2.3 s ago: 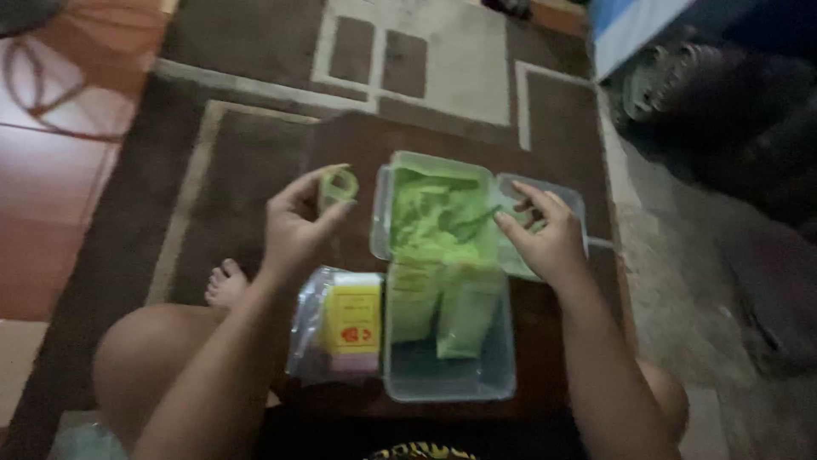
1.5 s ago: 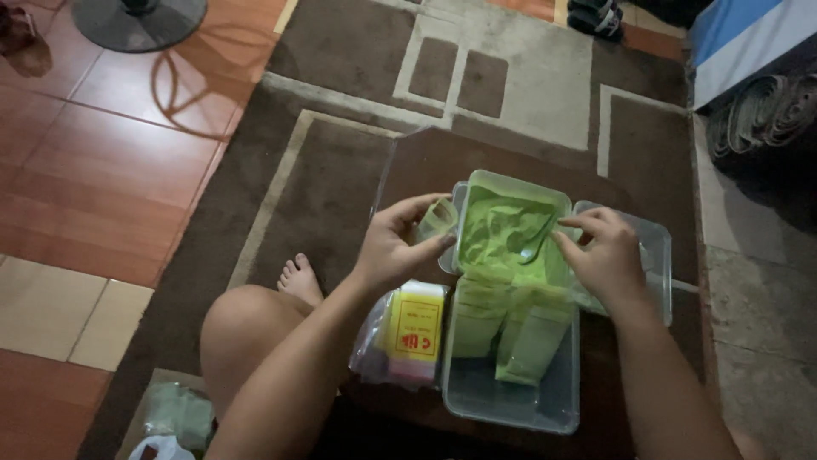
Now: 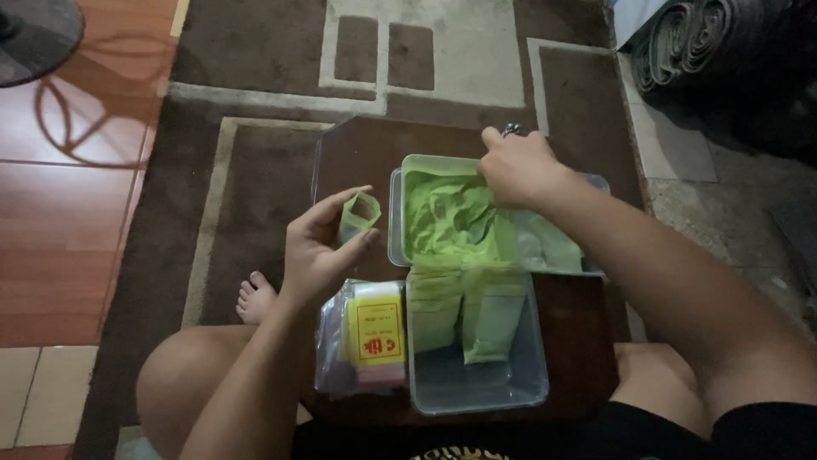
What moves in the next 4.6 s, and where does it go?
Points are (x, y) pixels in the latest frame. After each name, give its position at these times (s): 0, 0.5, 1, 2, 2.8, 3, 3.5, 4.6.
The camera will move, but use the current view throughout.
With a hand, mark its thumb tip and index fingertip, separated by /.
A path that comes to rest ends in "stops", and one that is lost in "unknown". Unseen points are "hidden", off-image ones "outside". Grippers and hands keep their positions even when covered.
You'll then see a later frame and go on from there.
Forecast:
small green plastic spoon: (483, 221) (483, 223) (473, 197) (470, 181) (476, 189) (482, 192) (500, 191) (490, 184)
small clear zip bag: (359, 216) (357, 215) (358, 216) (361, 210) (377, 219) (388, 222) (421, 205) (413, 203)
left hand: (382, 236)/(369, 189) (377, 232)/(363, 188) (381, 234)/(369, 189) (386, 232)/(360, 173) (394, 238)/(379, 185) (405, 241)/(389, 185) (438, 226)/(432, 177) (429, 223)/(419, 175)
right hand: (499, 190)/(500, 180) (498, 203)/(498, 192) (495, 193)/(496, 192) (489, 177)/(497, 180) (496, 187)/(502, 194) (515, 182)/(517, 192) (538, 185)/(534, 190) (530, 186)/(531, 181)

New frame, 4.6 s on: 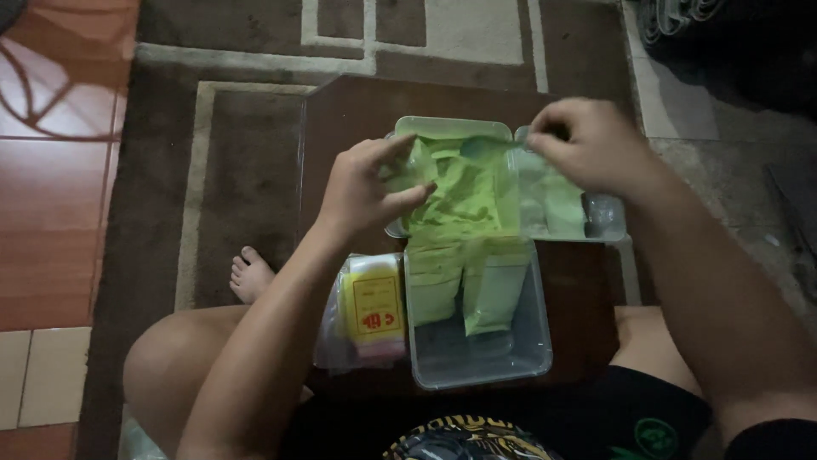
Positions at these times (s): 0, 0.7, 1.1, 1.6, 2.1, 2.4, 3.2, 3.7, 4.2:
small green plastic spoon: (490, 147) (502, 149) (466, 154) (472, 168) (483, 160) (461, 162) (474, 162) (471, 158) (463, 158)
left hand: (425, 192)/(413, 139) (432, 198)/(426, 142) (431, 199)/(428, 145) (426, 200)/(420, 144) (432, 200)/(430, 146) (433, 202)/(432, 148) (418, 187)/(408, 129) stops
right hand: (533, 149)/(534, 143) (543, 146)/(537, 153) (504, 148)/(506, 148) (498, 178)/(508, 184) (525, 152)/(520, 158) (490, 163)/(493, 154) (504, 165)/(509, 165) (495, 159)/(502, 161) (498, 148)/(500, 147)

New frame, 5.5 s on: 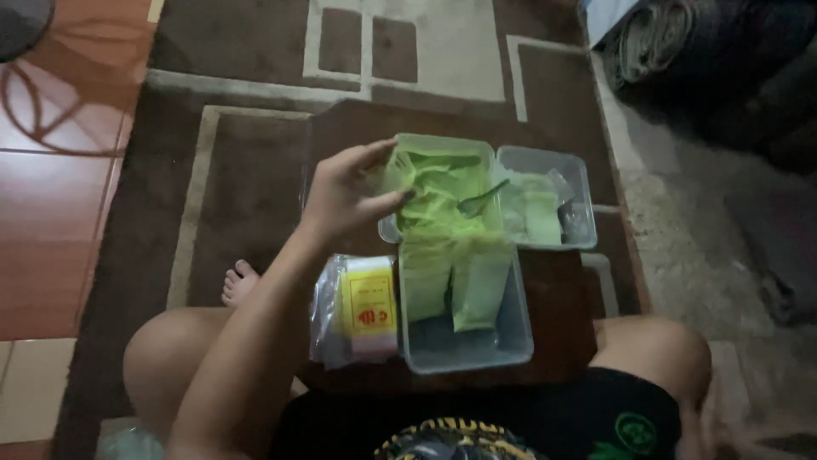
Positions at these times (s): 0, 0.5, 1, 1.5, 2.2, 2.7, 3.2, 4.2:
small clear zip bag: (393, 174) (422, 182) (510, 270) (470, 279) (485, 295) (470, 307) (476, 303) (484, 297)
left hand: (408, 195)/(396, 141) (437, 209)/(425, 159) (528, 296)/(513, 231) (500, 298)/(462, 244) (469, 301)/(457, 251) (456, 311)/(447, 262) (464, 319)/(450, 249) (453, 321)/(444, 263)
right hand: (704, 370)/(712, 364) (644, 434)/(653, 413) (527, 361)/(544, 301) (475, 315)/(484, 293) (488, 300)/(490, 291) (468, 318)/(472, 303) (475, 304)/(481, 300) (481, 309)/(481, 293)

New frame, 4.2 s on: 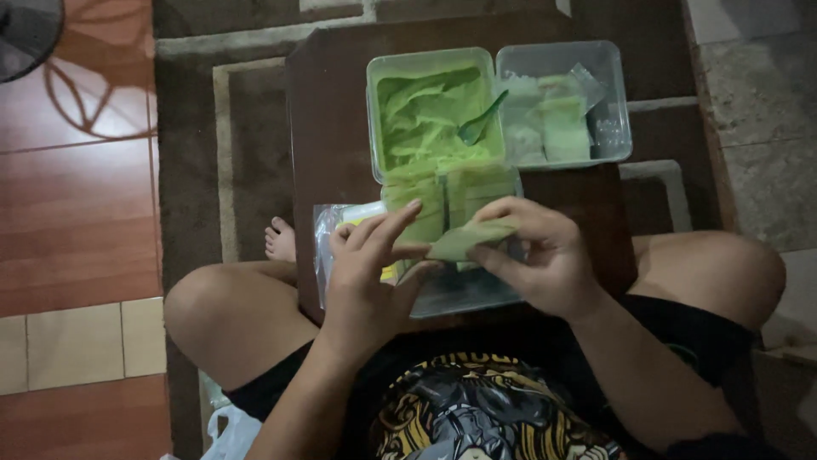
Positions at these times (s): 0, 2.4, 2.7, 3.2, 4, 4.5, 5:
small clear zip bag: hidden (486, 225) (486, 225) (482, 219) (487, 215) (493, 207) (545, 192)
right hand: (467, 253)/(466, 236) (570, 260)/(574, 218) (518, 215)/(515, 177) (510, 204)/(516, 183) (518, 221)/(513, 188) (518, 207)/(523, 182) (581, 191)/(603, 171)

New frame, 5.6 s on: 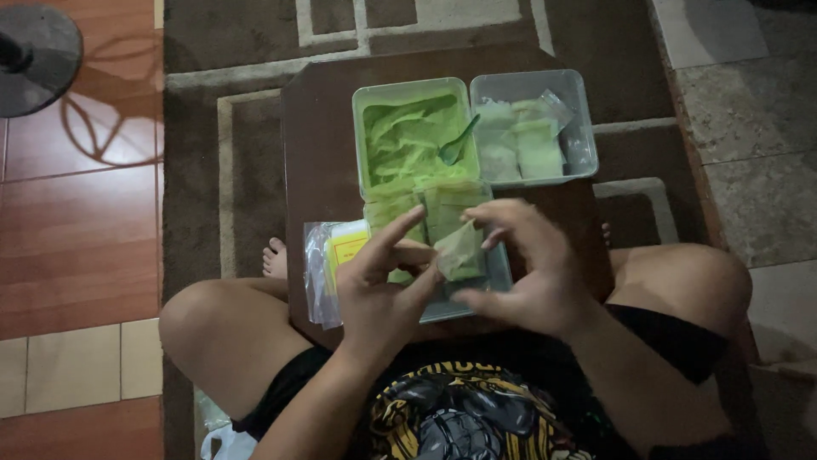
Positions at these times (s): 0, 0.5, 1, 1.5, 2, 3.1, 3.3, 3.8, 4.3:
small green plastic spoon: (457, 142) (457, 142) (457, 142) (452, 142) (463, 129) (447, 119) (439, 140) (454, 110) (444, 115)
small clear zip bag: (458, 249) (445, 279) (367, 277) (319, 286) (337, 202) (366, 135) (365, 135) (373, 145) (368, 138)
left hand: (450, 257)/(420, 208) (465, 309)/(453, 234) (413, 307)/(380, 252) (361, 316)/(325, 247) (371, 220)/(340, 164) (394, 154)/(371, 107) (392, 158)/(374, 109) (400, 166)/(384, 117) (395, 162)/(376, 114)
right hand: (452, 299)/(469, 214) (427, 317)/(423, 263) (469, 211)/(475, 157) (468, 130)/(465, 119) (490, 103)/(495, 93) (481, 96)/(482, 88) (463, 123)/(462, 114) (494, 82)/(500, 78) (481, 99)/(483, 94)

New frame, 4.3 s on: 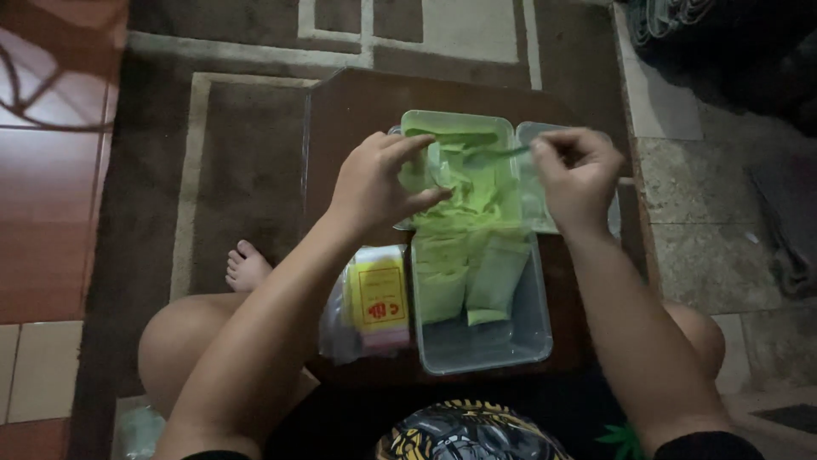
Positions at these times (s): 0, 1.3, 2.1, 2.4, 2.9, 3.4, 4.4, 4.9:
small green plastic spoon: (495, 156) (480, 181) (488, 149) (484, 179) (499, 149) (506, 153) (509, 173) (509, 173)
small clear zip bag: (423, 166) (421, 169) (424, 169) (421, 166) (424, 168) (411, 161) (458, 214) (468, 225)
left hand: (440, 194)/(432, 143) (439, 196)/(431, 141) (439, 198)/(433, 142) (438, 195)/(431, 140) (441, 196)/(433, 140) (438, 184)/(425, 128) (477, 260)/(480, 185) (458, 239)/(464, 207)
right hand: (534, 148)/(537, 143) (507, 173)/(508, 163) (538, 139)/(538, 133) (512, 168)/(512, 159) (546, 127)/(551, 123) (544, 144)/(549, 134) (442, 255)/(450, 202) (454, 263)/(439, 223)

